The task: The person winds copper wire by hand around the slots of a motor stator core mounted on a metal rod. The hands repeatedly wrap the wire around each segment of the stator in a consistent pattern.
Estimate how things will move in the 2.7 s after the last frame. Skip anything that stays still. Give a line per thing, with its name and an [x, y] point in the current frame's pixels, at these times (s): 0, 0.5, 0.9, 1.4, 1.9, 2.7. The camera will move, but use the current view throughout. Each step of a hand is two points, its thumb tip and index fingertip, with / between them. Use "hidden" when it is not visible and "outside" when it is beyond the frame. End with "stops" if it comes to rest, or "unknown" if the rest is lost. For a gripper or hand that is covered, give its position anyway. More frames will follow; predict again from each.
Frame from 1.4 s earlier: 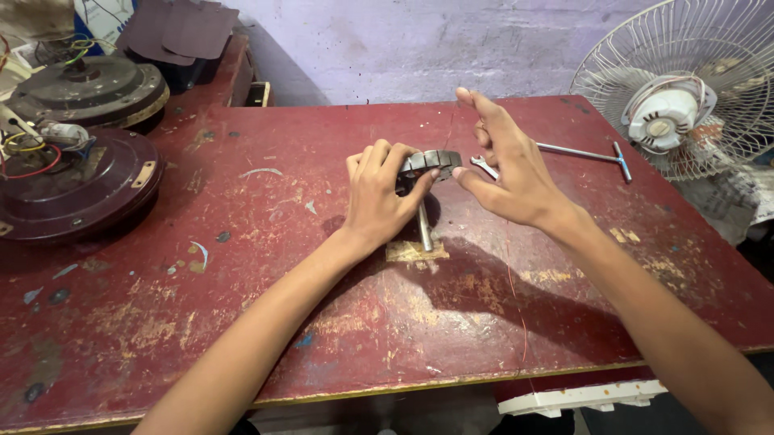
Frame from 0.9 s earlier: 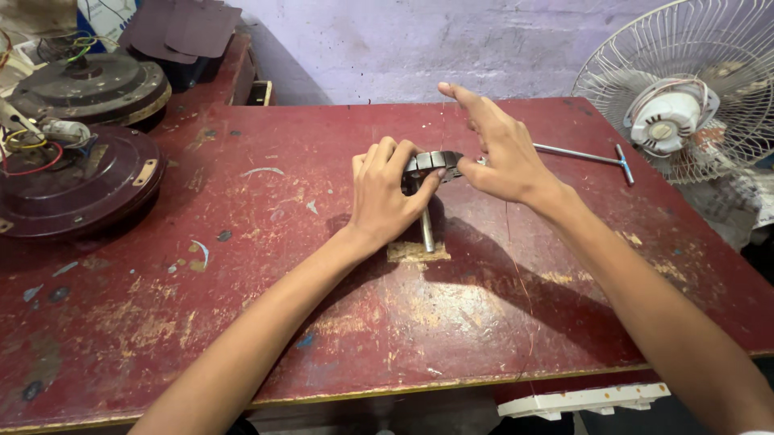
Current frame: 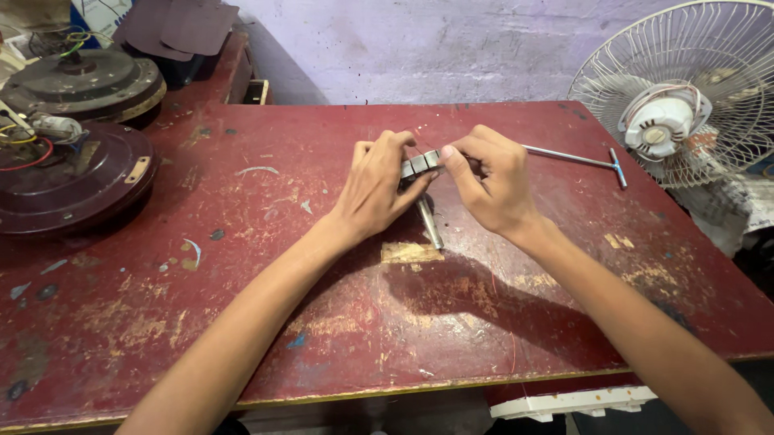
thin copper wire: [496, 284] [494, 290] [494, 292] [497, 298] [499, 307] [510, 305]
left hand: [429, 176]/[410, 140] [434, 179]/[421, 142] [426, 184]/[420, 156] [410, 185]/[412, 157] [423, 184]/[417, 152] [407, 175]/[400, 150]
right hand: [450, 152]/[447, 159] [445, 185]/[444, 186] [449, 196]/[470, 207] [448, 213]/[474, 216] [440, 249]/[464, 249] [457, 212]/[465, 215]

